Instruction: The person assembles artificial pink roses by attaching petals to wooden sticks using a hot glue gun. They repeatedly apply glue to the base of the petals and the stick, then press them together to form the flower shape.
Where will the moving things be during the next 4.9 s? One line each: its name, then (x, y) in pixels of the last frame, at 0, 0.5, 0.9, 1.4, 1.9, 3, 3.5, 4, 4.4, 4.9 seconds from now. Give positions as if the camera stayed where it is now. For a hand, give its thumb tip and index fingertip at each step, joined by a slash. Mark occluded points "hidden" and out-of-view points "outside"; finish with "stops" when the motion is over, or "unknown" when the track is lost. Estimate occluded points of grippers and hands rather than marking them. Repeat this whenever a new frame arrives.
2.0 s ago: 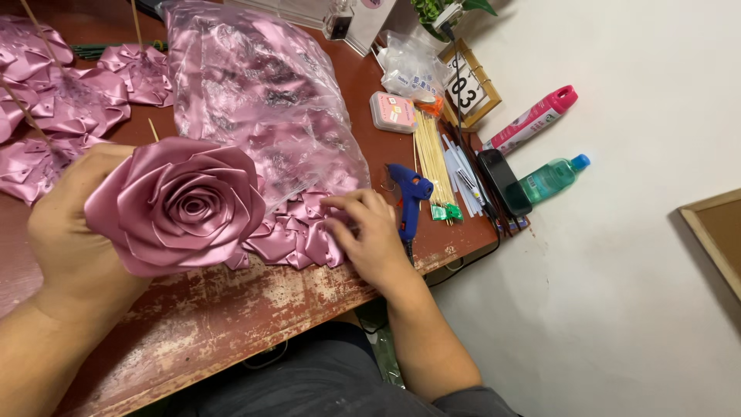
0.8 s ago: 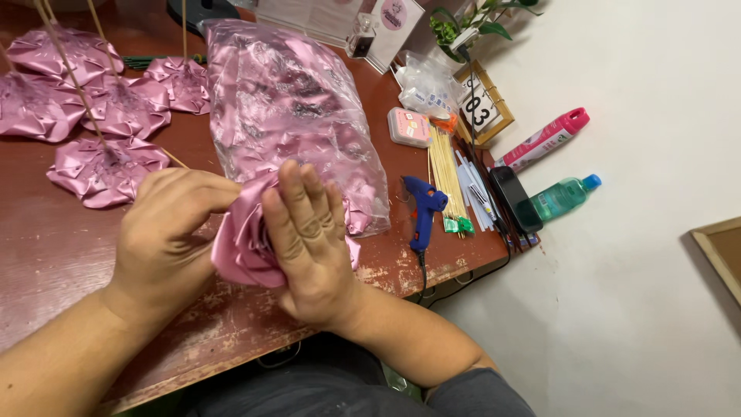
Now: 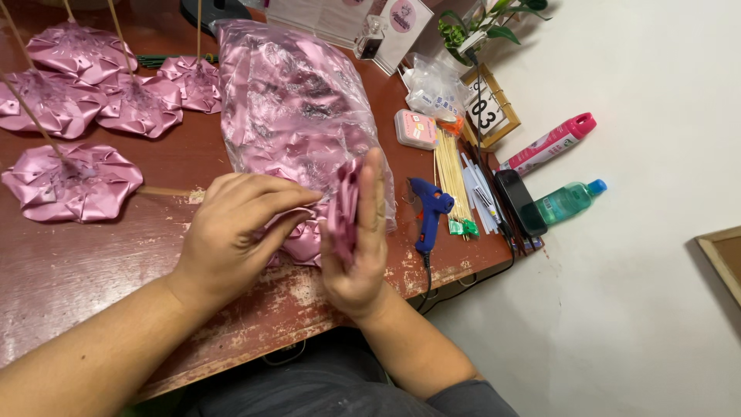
pink satin rose on wooden stick: (344, 211) (413, 166) (297, 205) (292, 221) (294, 225) (294, 221) (292, 219) (280, 201) (285, 208) (239, 225)
left hand: (306, 219)/(314, 195) (316, 264)/(330, 254) (268, 196)/(272, 181) (284, 213)/(277, 206) (289, 219)/(281, 222) (288, 224)/(280, 215) (285, 217)/(277, 216) (255, 186)/(256, 188) (278, 217)/(278, 176) (235, 200)/(241, 195)
right hand: (327, 225)/(368, 173) (408, 184)/(412, 164) (309, 216)/(303, 195) (304, 209)/(308, 209) (306, 211)/(314, 218) (313, 211)/(319, 211) (309, 211)/(312, 208) (308, 219)/(306, 179) (313, 213)/(310, 178) (327, 204)/(307, 195)

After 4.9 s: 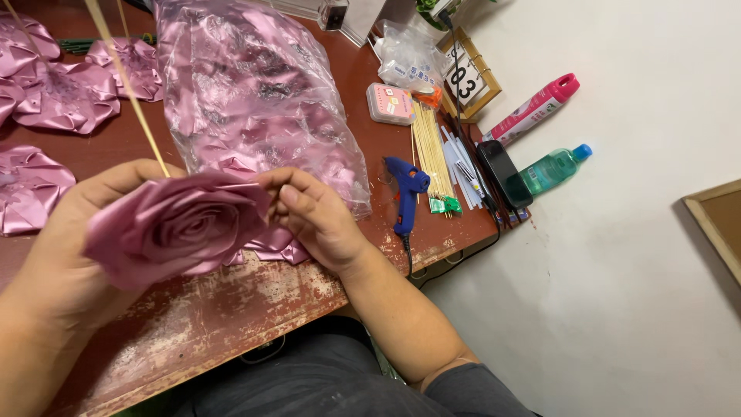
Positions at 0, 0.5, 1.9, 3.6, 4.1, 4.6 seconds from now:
pink satin rose on wooden stick: (179, 226) (163, 203) (143, 267) (189, 215) (291, 207) (283, 204)
left hand: (172, 198)/(178, 193) (206, 217)/(207, 185) (262, 284)/(230, 180) (154, 180)/(190, 173) (264, 220)/(264, 187) (253, 217)/(248, 201)
right hand: (281, 195)/(259, 186) (284, 210)/(257, 199) (315, 203)/(290, 207) (282, 248)/(291, 186) (266, 280)/(324, 232) (299, 272)/(347, 225)

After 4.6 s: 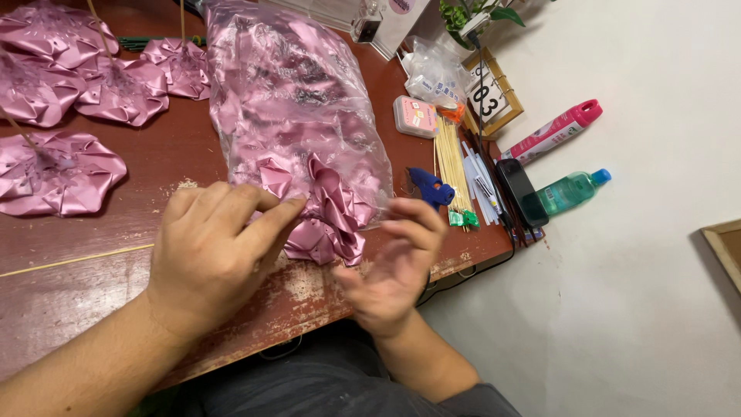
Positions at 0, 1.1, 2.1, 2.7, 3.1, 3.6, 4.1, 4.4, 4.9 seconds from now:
pink satin rose on wooden stick: (329, 204) (275, 165) (275, 166) (277, 165) (279, 164) (272, 169) stops
blue hot glue gun: (431, 192) (401, 247) (356, 246) (352, 246) (358, 240) (351, 279) (351, 255) (353, 251) (345, 267)
left hand: (300, 214)/(297, 199) (250, 187)/(244, 178) (251, 190)/(245, 181) (251, 193)/(246, 183) (250, 194)/(247, 183) (245, 190)/(239, 182) (244, 194)/(234, 185) stops
right hand: (346, 269)/(391, 228) (377, 263)/(390, 246) (341, 263)/(348, 253) (336, 263)/(344, 247) (342, 255)/(350, 243) (333, 297)/(341, 277) (333, 273)/(340, 257) (334, 269)/(339, 259) (328, 282)/(335, 272)

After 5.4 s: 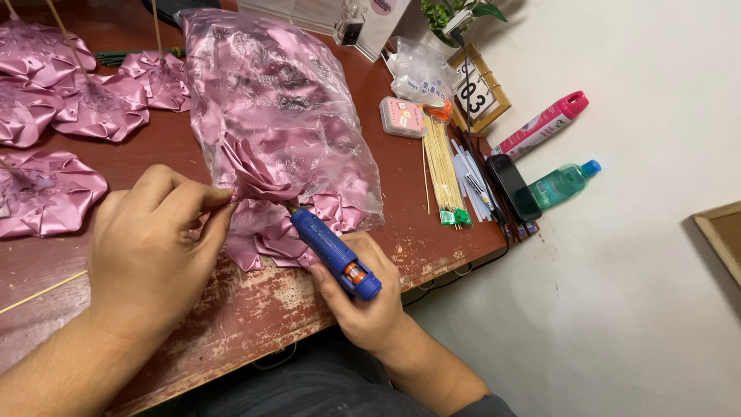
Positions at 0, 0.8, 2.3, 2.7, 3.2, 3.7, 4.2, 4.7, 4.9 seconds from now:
pink satin rose on wooden stick: (255, 175) (253, 179) (265, 190) (269, 193) (258, 184) (275, 194) (268, 185) (280, 192) (280, 195)
blue hot glue gun: (335, 253) (327, 283) (428, 220) stops
left hand: (224, 209)/(218, 201) (216, 205)/(208, 201) (235, 216)/(223, 214) (240, 218)/(227, 216) (228, 204)/(220, 202) (247, 218)/(238, 213) (237, 205)/(228, 197) (251, 215)/(239, 211) (254, 216)/(238, 210)
right hand: (316, 268)/(326, 252) (309, 301)/(319, 281) (279, 253)/(304, 199) (294, 223)/(294, 215) (269, 238)/(298, 180) (296, 217)/(299, 215) (265, 246)/(303, 187) (280, 222)/(288, 217) (283, 222)/(294, 225)

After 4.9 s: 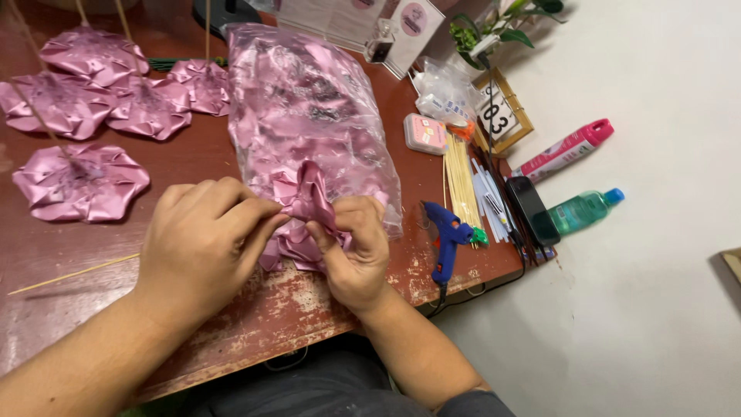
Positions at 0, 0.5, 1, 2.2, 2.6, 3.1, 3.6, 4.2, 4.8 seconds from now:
pink satin rose on wooden stick: (311, 199) (311, 196) (300, 198) (249, 212) (299, 257) (284, 236) (274, 237) (269, 140) (282, 147)
left hand: (285, 218)/(271, 210) (281, 211)/(269, 207) (260, 209)/(256, 201) (266, 210)/(253, 175) (277, 231)/(289, 211) (272, 234)/(290, 206) (274, 239)/(283, 199) (260, 207)/(259, 191) (254, 220)/(245, 196)
right hand: (312, 225)/(322, 229) (305, 227)/(323, 224) (333, 263)/(350, 211) (340, 227)/(338, 227) (344, 222)/(343, 221) (348, 217)/(347, 216) (332, 227)/(333, 212) (423, 274)/(432, 262) (429, 236)/(435, 227)

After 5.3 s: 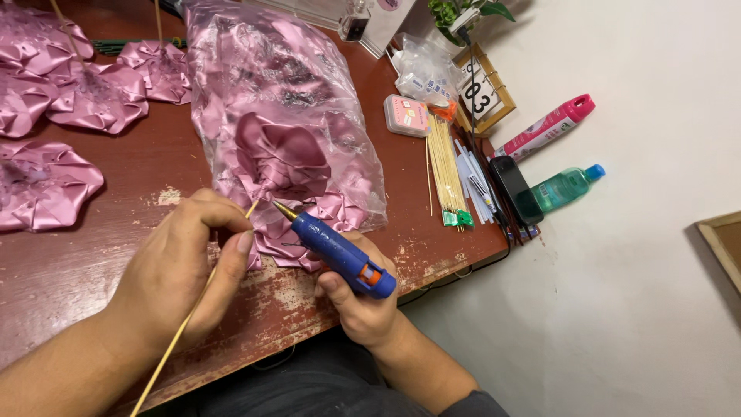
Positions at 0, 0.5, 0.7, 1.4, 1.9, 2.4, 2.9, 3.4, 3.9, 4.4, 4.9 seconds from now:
blue hot glue gun: (340, 250) (337, 258) (339, 254) (335, 256) (343, 253) (351, 242) (355, 241) (337, 250) (366, 226) (347, 241) (354, 235)
left hand: (244, 241)/(239, 223) (252, 248)/(249, 230) (252, 250)/(251, 232) (256, 250)/(255, 234) (256, 252)/(255, 236) (254, 251)/(255, 235) (257, 256)/(257, 233) (247, 251)/(255, 231) (250, 251)/(257, 232) (250, 250)/(259, 230) (256, 252)/(263, 232)
right hand: (324, 278)/(318, 259) (323, 278)/(321, 278) (324, 275)/(320, 266) (323, 276)/(324, 264) (326, 272)/(320, 255) (332, 264)/(329, 240) (333, 260)/(337, 242) (322, 265)/(328, 251) (343, 245)/(347, 227) (325, 258)/(325, 248) (331, 252)/(336, 243)

